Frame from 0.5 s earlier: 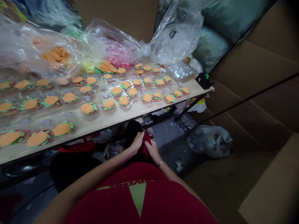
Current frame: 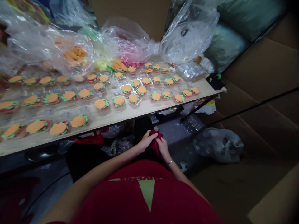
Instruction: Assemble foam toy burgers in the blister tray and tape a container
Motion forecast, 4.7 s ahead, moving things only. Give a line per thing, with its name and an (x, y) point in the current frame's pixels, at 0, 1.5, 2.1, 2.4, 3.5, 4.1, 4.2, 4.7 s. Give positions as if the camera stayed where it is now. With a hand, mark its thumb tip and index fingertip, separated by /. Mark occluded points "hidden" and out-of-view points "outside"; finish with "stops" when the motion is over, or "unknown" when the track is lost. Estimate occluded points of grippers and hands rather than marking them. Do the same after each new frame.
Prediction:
dark red cloth: (156, 142) (142, 141) (141, 137) (161, 128) hidden (183, 85) stops
left hand: (157, 134)/(156, 133) (144, 133)/(144, 131) (140, 127)/(141, 131) (159, 137)/(161, 141) (131, 139)/(130, 121) (92, 131)/(84, 124) (86, 133)/(78, 126) (76, 133)/(75, 131)
right hand: (155, 138)/(153, 138) (143, 137)/(141, 137) (139, 139)/(139, 138) (162, 120)/(161, 120) (122, 130)/(115, 123) (115, 125)/(114, 125) (101, 125)/(100, 125) (92, 121)/(93, 122)

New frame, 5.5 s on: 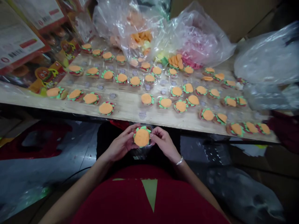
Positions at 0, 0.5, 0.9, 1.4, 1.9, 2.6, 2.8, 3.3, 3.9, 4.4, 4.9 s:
toy burger in clear clamshell container: (142, 137) (147, 139) (148, 142) (146, 145) (147, 151) (149, 162) (150, 162) (158, 154) (166, 155) (167, 166) (167, 160)
left hand: (137, 133)/(141, 126) (143, 135)/(143, 131) (150, 149)/(145, 134) (146, 148)/(145, 136) (143, 146)/(143, 140) (145, 151)/(146, 152) (147, 153)/(148, 155) unknown
right hand: (149, 134)/(152, 137) (146, 149)/(151, 133) (147, 153)/(146, 138) (148, 161)/(147, 142) (155, 148)/(152, 145) (154, 153)/(153, 155) (154, 154)/(155, 157) (160, 152)/(161, 152) (171, 151)/(168, 152) (167, 156)/(168, 160) (169, 153)/(165, 153)

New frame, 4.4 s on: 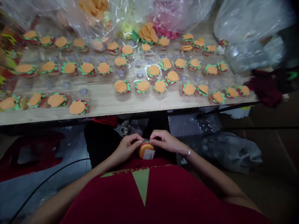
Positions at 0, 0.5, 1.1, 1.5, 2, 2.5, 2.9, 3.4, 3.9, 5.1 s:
toy burger in clear clamshell container: (147, 150) (146, 144) (148, 149) (148, 149) (149, 147) (149, 146) (148, 133) (145, 146) (145, 148) (150, 141)
left hand: (144, 140)/(144, 144) (140, 140)/(143, 140) (140, 144)/(143, 145) (142, 141)/(142, 145) (142, 142)/(143, 142) (144, 144)/(145, 137) (144, 135)/(146, 131) (135, 142)/(138, 140) (136, 148)/(137, 146) (152, 129)/(148, 133)
right hand: (148, 141)/(150, 143) (150, 137)/(148, 137) (153, 143)/(152, 144) (154, 140)/(155, 143) (155, 137)/(155, 141) (157, 137)/(156, 139) (160, 127)/(148, 122) (141, 133)/(143, 137) (147, 137)/(142, 139) (161, 138)/(159, 138)

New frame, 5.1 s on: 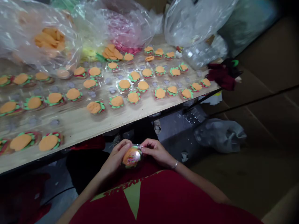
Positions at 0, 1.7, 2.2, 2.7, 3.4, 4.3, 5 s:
toy burger in clear clamshell container: (132, 157) hidden (158, 112) (158, 117) (109, 162) (112, 136) (108, 141)
black tape dispenser with green core: (233, 67) (232, 62) hidden hidden (119, 123) stops
right hand: (141, 151)/(142, 150) (238, 68)/(246, 65) unknown

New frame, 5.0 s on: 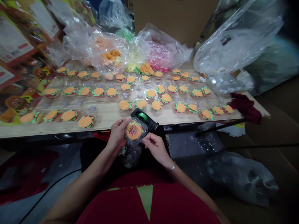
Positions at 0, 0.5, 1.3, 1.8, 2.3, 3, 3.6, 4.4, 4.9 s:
toy burger in clear clamshell container: (134, 131) (130, 137) (123, 135) (116, 136) (116, 133) (130, 137) (108, 118) (106, 111) (106, 111)
black tape dispenser with green core: (144, 119) (144, 119) (145, 125) (147, 123) (151, 122) (153, 117) stops
left hand: (133, 120)/(130, 122) (124, 127)/(123, 129) (121, 121)/(119, 126) (113, 123)/(113, 127) (114, 121)/(113, 124) (126, 123)/(125, 127) (110, 108)/(108, 112) (115, 105)/(118, 102) (116, 101)/(114, 103)
right hand: (143, 139)/(145, 145) (139, 141)/(139, 147) (150, 132)/(154, 126) (156, 127)/(154, 129) (154, 131)/(162, 124) (136, 140)/(134, 142) (128, 115)/(126, 115) (130, 113)/(127, 110) (127, 111)/(127, 110)

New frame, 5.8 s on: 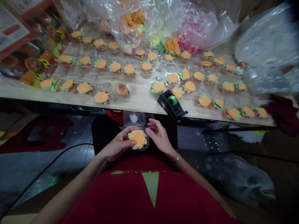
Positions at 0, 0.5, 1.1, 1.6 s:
toy burger in clear clamshell container: (137, 139) (143, 149) (142, 147) (146, 150)
left hand: (138, 143)/(139, 130) (133, 154)/(139, 132) (138, 139)/(142, 138) (144, 139)/(148, 142)
right hand: (145, 131)/(146, 121) (154, 144)/(153, 139) (151, 144)/(146, 143) (151, 140)/(149, 143)

